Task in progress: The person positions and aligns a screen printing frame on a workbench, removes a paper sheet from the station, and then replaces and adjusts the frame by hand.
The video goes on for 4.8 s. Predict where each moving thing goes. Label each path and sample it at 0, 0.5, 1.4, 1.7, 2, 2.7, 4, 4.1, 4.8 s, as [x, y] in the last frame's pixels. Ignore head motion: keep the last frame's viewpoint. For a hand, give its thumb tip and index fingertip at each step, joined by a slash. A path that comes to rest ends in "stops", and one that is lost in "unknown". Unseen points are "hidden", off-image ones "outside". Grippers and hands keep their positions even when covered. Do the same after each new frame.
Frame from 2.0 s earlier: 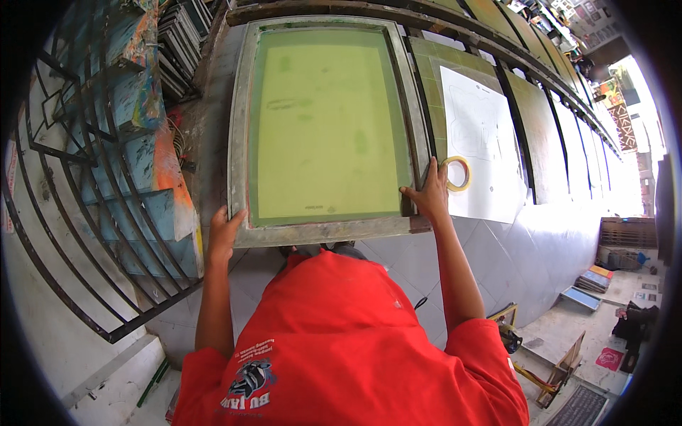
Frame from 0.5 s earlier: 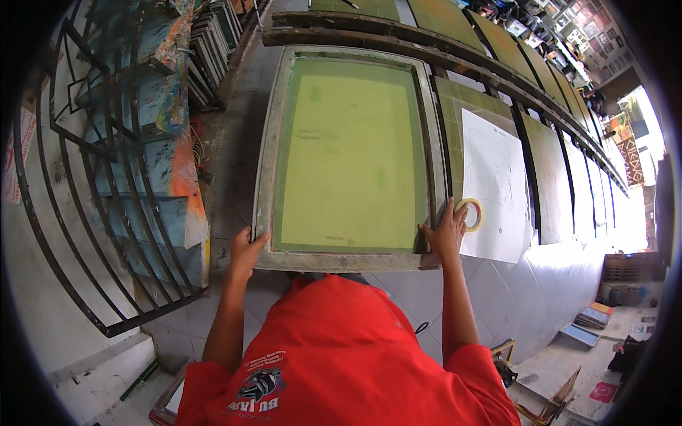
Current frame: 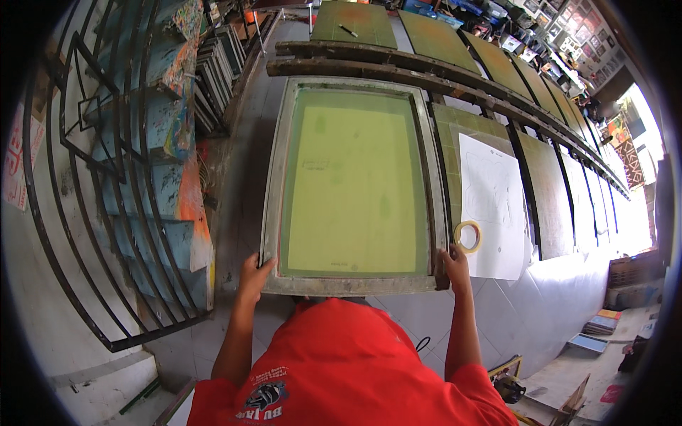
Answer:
left hand: [273, 260]/[266, 254] [270, 260]/[268, 255] [271, 259]/[269, 253] [271, 259]/[270, 255] [268, 258]/[266, 255] [265, 258]/[263, 253] [264, 256]/[264, 251] stops
right hand: [442, 251]/[450, 245] [440, 258]/[437, 260] [440, 257]/[434, 256] [441, 258]/[435, 258] [449, 257]/[438, 257] [387, 313]/[396, 297] [377, 297]/[389, 283] stops

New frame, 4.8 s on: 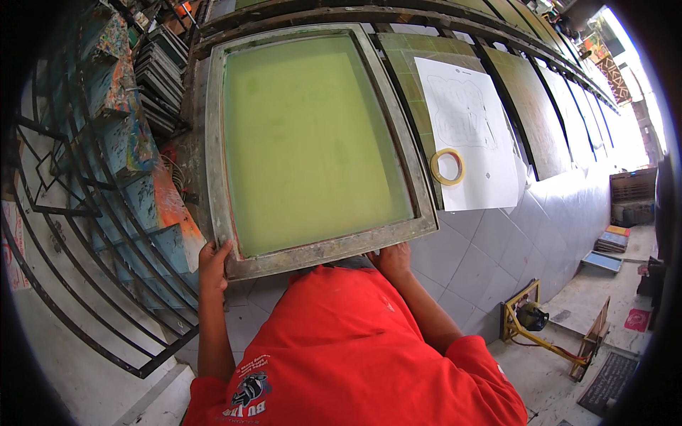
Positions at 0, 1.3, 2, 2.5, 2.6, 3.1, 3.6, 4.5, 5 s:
screen printing frame with green mesh: [310, 141] [308, 138] [310, 136] [320, 130] [329, 132] [330, 124] [377, 142] [117, 363] [193, 327]
left hand: [228, 241]/[229, 236] [221, 240]/[222, 231] [208, 236]/[207, 222] [196, 228]/[198, 214] [195, 222]/[200, 212] [177, 190]/[194, 186] [183, 203]/[198, 194] [205, 366]/[215, 361] [237, 332]/[226, 333]
right hand: [366, 249]/[374, 230] [349, 256]/[362, 225] [348, 253]/[360, 221] [346, 255]/[357, 223] [346, 256]/[357, 224] [365, 236]/[380, 206] [499, 158]/[479, 144] [100, 175]/[106, 177] [176, 290]/[182, 284]

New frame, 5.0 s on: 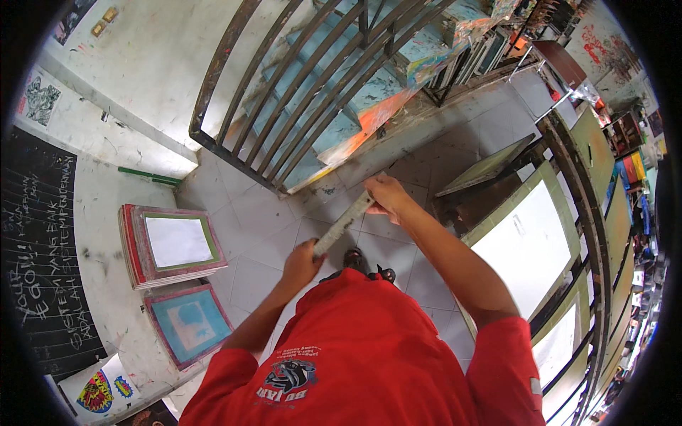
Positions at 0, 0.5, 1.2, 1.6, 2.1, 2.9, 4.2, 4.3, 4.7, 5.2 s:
screen printing frame with green mesh: [343, 224] [282, 207] [260, 194] [259, 185] [263, 187] [325, 240] stops
white paper sheet with small printed marks: [520, 250] [520, 250] [520, 250] [520, 250] [520, 250] [520, 250] [520, 250] [520, 250] [520, 250] [513, 268]
left hand: [327, 257]/[317, 242] [271, 203]/[267, 192] [249, 186]/[247, 180] [244, 173]/[236, 170] [243, 171]/[229, 168] [448, 266]/[461, 241] [446, 272]/[464, 250] stops
right hand: [362, 183]/[362, 184] [393, 244]/[392, 228] [375, 300]/[379, 301] [375, 329]/[378, 330] [478, 365]/[480, 365] [499, 337]/[499, 339] [496, 336]/[489, 342] stops

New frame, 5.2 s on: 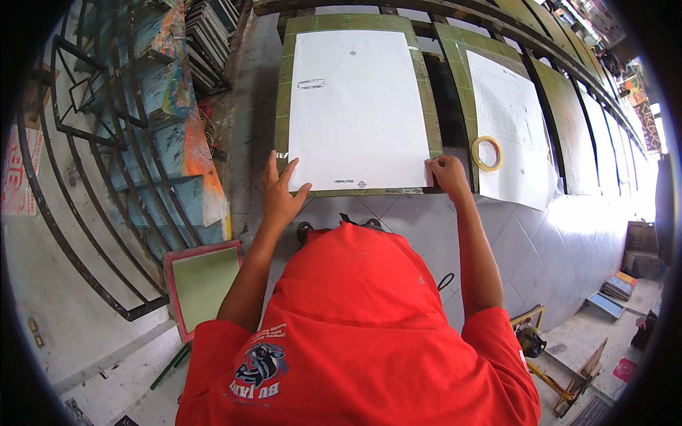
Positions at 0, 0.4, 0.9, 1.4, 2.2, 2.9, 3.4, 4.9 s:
white paper sheet with small printed marks: [358, 108] [357, 106] [358, 106] [358, 104] [354, 92] [356, 58] [360, 77] outside
left hand: [306, 184]/[296, 160] [293, 185]/[276, 161] [304, 192]/[292, 171] [309, 189]/[288, 163] [282, 167]/[291, 171] [259, 85]/[264, 87] [269, 110]/[273, 110] outside
right hand: [428, 161]/[433, 169] [429, 159]/[430, 169] [431, 155]/[430, 162] [432, 148]/[431, 156] [440, 94]/[429, 98] [474, 53]/[461, 53] [468, 87]/[461, 93] [460, 2]/outside

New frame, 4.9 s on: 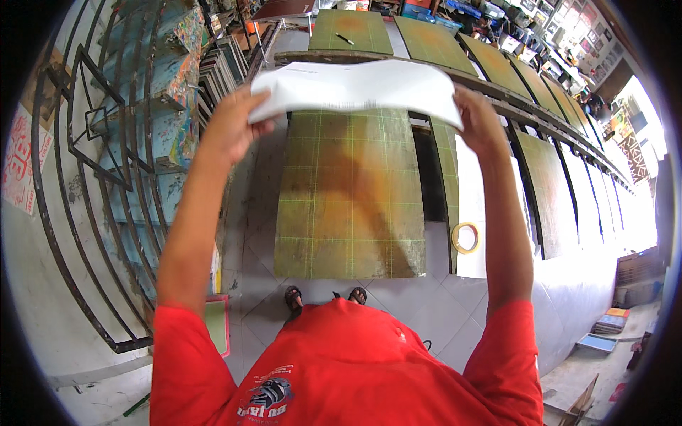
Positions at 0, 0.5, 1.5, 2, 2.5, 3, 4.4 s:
white paper sheet with small printed marks: [354, 85] [348, 155] [349, 173] [349, 187] [349, 192] stops
left hand: [266, 92]/[273, 88] [297, 201]/[301, 199] [297, 226]/[296, 223] [297, 242]/[287, 235] [298, 250]/[286, 239] [298, 254]/[286, 243] [296, 256]/[285, 245]
right hand: [450, 100]/[446, 92] [420, 186]/[421, 180] [408, 229]/[416, 221] [408, 246]/[420, 236] [409, 250]/[421, 239] [410, 256]/[422, 242] [408, 258]/[421, 244]

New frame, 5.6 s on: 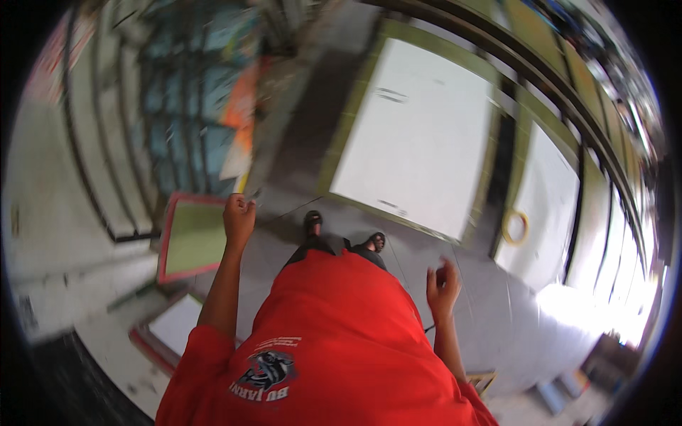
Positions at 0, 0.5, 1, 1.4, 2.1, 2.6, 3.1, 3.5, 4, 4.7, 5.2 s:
screen printing frame with green mesh: [198, 235] [187, 233] [199, 230] [201, 256] [207, 223] [366, 95] [442, 139] [438, 130] [439, 125] [435, 129] [429, 129]
left hand: [254, 204]/[242, 194] [178, 248]/[163, 241] [196, 259]/[190, 251] [214, 287]/[211, 286] [229, 297]/[247, 291] [214, 221]/[206, 202] [306, 194]/[300, 180] [310, 186]/[303, 174] [309, 176]/[303, 164] [303, 178]/[302, 166] [306, 180]/[307, 169]
right hand: [430, 271]/[442, 258] [379, 276]/[383, 260] [278, 261]/[289, 257] [224, 204]/[243, 212] [231, 287]/[219, 229] [463, 257]/[491, 236] [480, 257]/[492, 247] [480, 242]/[493, 235] [486, 236]/[490, 229] [484, 239]/[486, 226] [484, 241]/[484, 229]

